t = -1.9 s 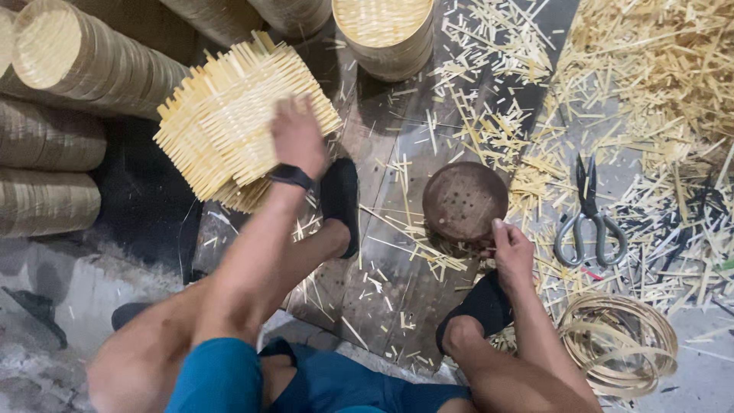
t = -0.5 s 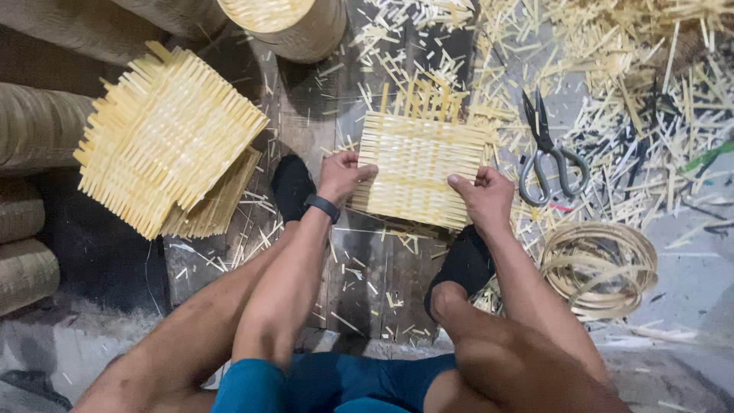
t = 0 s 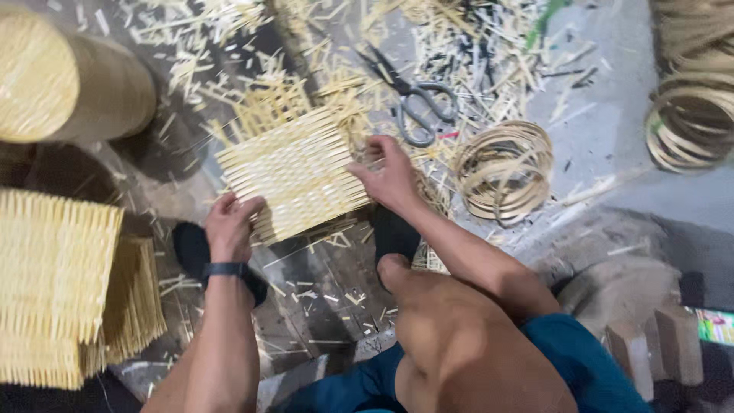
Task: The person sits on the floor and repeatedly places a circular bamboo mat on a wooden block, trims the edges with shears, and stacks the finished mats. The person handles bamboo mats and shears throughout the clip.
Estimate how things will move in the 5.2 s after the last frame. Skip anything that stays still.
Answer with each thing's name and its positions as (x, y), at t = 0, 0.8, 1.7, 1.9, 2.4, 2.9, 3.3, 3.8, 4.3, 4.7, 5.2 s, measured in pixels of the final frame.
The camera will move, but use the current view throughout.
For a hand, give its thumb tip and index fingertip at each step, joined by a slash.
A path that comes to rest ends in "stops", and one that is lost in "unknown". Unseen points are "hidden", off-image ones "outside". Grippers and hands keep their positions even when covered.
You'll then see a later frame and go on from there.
thin bamboo hoop: hidden (593, 101) (344, 162) (338, 196) (326, 234) (283, 216) (275, 187) (269, 168) (288, 172) stops
bundle of coiled bamboo hoops: (503, 171) (538, 68) (521, 69) stops
left hand: (258, 202)/(245, 193) (200, 218)/(184, 214) (255, 154)/(278, 145) (252, 175)/(274, 172) (228, 161)/(282, 191) (190, 156)/(230, 172) (185, 151)/(210, 165) (188, 147)/(205, 164) (247, 190)/(242, 184) stops
right hand: (355, 171)/(372, 149) (526, 100)/(535, 87) (414, 104)/(398, 100) (364, 131)/(356, 116) (271, 203)/(275, 191) (237, 156)/(241, 127) (288, 103)/(304, 136) (302, 118)/(309, 136) (324, 152)/(327, 143) stops

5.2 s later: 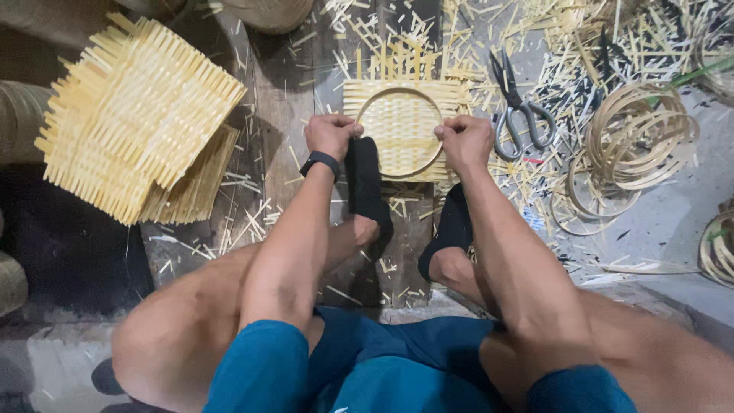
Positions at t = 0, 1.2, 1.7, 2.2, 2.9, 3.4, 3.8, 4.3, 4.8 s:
round dark wooden block: hidden hidden hidden hidden hidden hidden (419, 122) (403, 134) (413, 118)
woven bamboo mat: (403, 126) (417, 132) (412, 118) (411, 112) (418, 111) (407, 117) (455, 80) (423, 89) (423, 89)
thin bamboo hoop: (399, 132) (413, 139) (410, 129) (408, 129) (409, 130) (402, 132) (438, 87) hidden hidden
left hand: (358, 127)/(352, 121) (404, 94)/(405, 93) (406, 84)/(405, 86) (407, 81)/(399, 89) (386, 93)/(371, 83) (369, 112)/(368, 116) (408, 114)/(403, 85) (361, 151)/(362, 137) (336, 116)/(326, 106)
right hand: (440, 128)/(447, 123) (399, 177)/(402, 196) (419, 98)/(424, 86) (429, 75)/(431, 93) (394, 73)/(406, 83) (403, 66)/(414, 75) (610, 79)/(626, 74) (405, 166)/(414, 102) (398, 149)/(406, 87)

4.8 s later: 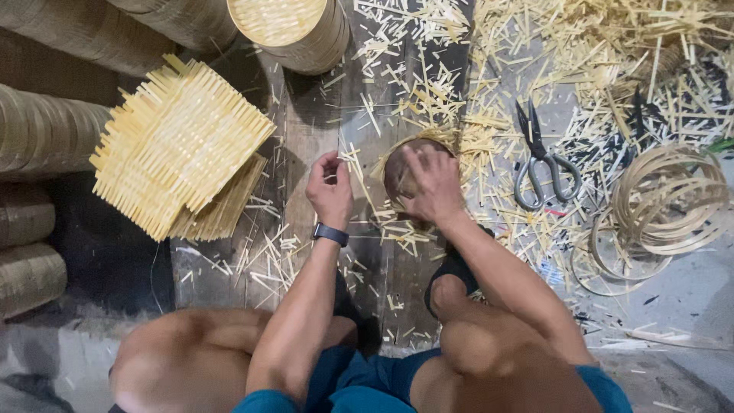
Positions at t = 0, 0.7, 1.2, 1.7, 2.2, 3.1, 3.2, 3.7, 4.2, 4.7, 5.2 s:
metal shears: (539, 155) (540, 167) (476, 188) (483, 182) (481, 171) (485, 177) (485, 177) (477, 177) (475, 172) (481, 173) (489, 177)
woven bamboo mat: (415, 155) (433, 168) (433, 166) (432, 172) (431, 164) (435, 172) (435, 172) hidden hidden hidden hidden
left hand: (344, 166)/(336, 156) (425, 204)/(407, 161) (432, 206)/(419, 160) (425, 210)/(423, 163) (419, 207)/(416, 159) (408, 206)/(437, 164) (408, 208)/(437, 166) (428, 206)/(409, 158) (414, 216)/(437, 168) (424, 207)/(425, 160) (412, 210)/(439, 173)
right hand: (400, 200)/(410, 146) (529, 210)/(548, 193) (477, 207)/(509, 195) (492, 191)/(509, 182) (495, 185)/(510, 181) (498, 189)/(516, 182) (489, 193)/(515, 181) (484, 196)/(509, 181) (483, 192)/(505, 180) (490, 189)/(509, 182) (495, 191)/(516, 192)

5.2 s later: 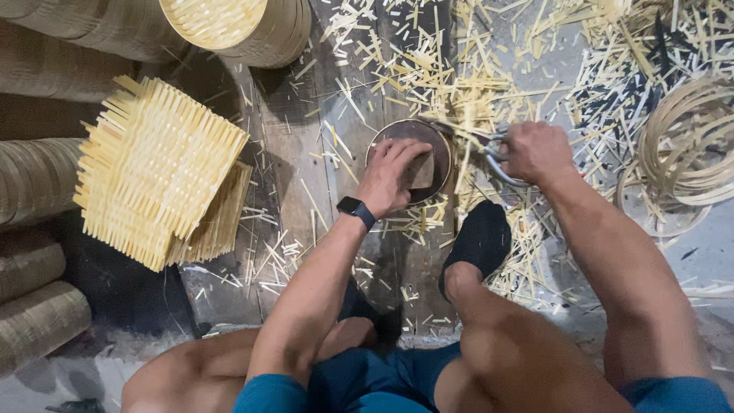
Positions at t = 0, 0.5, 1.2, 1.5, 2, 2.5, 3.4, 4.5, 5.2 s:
round dark wooden block: (411, 161) (410, 163) (424, 173) (423, 175) (421, 162) (420, 161) (537, 160) (526, 156) (522, 153)
metal shears: (482, 142) (536, 114) stops
woven bamboo mat: hidden hidden hidden hidden hidden (415, 159) (384, 145) outside outside
thin bamboo hoop: (409, 161) (410, 162) (425, 172) (423, 174) (422, 162) (416, 159) (384, 146) outside outside
left hand: (403, 189)/(426, 146) (397, 125)/(390, 115) (398, 137)/(394, 136) (385, 175)/(381, 175) (395, 189)/(400, 192) (389, 174)/(388, 170) (403, 167)/(393, 155) (237, 32)/(247, 34) (299, 73)/(285, 40)
right hand: (496, 151)/(521, 148) (513, 152)/(529, 135) (456, 167)/(465, 164) (456, 185)/(459, 193) (455, 186)/(456, 189) (449, 176)/(470, 152) (514, 168)/(562, 142) (509, 164)/(554, 139) (509, 158)/(550, 130)

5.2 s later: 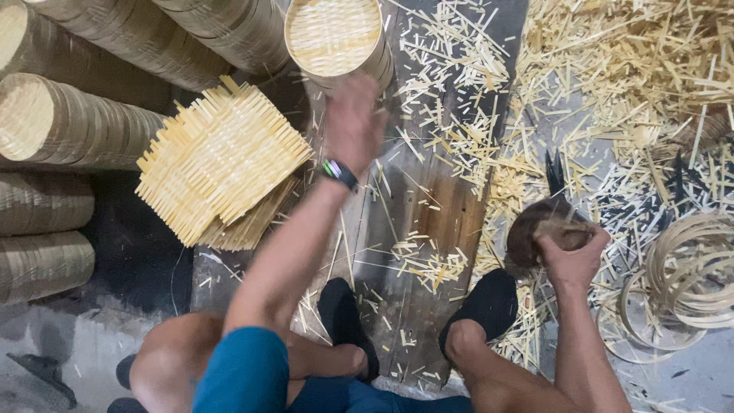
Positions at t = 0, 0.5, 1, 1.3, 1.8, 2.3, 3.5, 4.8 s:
round dark wooden block: (548, 236) (447, 211) (438, 214) (440, 216) hidden hidden hidden hidden
woven bamboo mat: (239, 149) (239, 149) (229, 150) (236, 147) (449, 201) (442, 207) (446, 203) (446, 203)
thin bamboo hoop: hidden hidden hidden hidden hidden hidden outside (450, 225)
bundle of coiled bamboo hoops: (694, 271) (694, 271) (694, 271) (694, 271) (694, 271) (694, 271) (694, 279) (723, 243)
left hand: (375, 114)/(374, 86) (400, 200)/(398, 181) (272, 176)/(257, 155) (254, 153)/(260, 166) (428, 237)/(421, 222) (397, 209)/(391, 202) (555, 278)/(568, 250) (389, 176)/(416, 191)
right hand: (536, 237)/(575, 223) (466, 219)/(469, 219) (464, 224)/(468, 214) (510, 220)/(506, 217) (481, 223)/(487, 217) (478, 227)/(486, 225) outside (574, 201)/(578, 201)

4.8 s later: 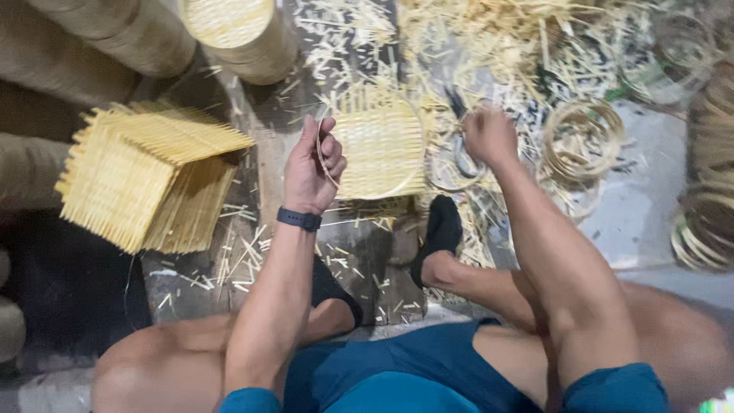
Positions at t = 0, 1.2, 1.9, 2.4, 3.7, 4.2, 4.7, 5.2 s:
woven bamboo mat: (373, 149) (373, 149) (373, 149) (373, 149) (373, 149) (390, 151) (378, 141) (374, 157)
thin bamboo hoop: (373, 149) (363, 148) (363, 158) (368, 155) (375, 169) (387, 162) (378, 150) (377, 160)
left hand: (310, 120)/(336, 127) (314, 131)/(322, 143) (317, 125)/(323, 137) (330, 156)/(326, 151) (337, 167)/(333, 162) (377, 124)/(376, 119) (370, 109)/(371, 106) (371, 115)/(367, 121)
right hand: (465, 119)/(469, 121) (412, 106)/(397, 129) (405, 135)/(401, 141) (404, 147)/(408, 143) (413, 162)/(417, 157) (383, 192)/(384, 206) (381, 172)/(390, 186) (385, 112)/(387, 116)

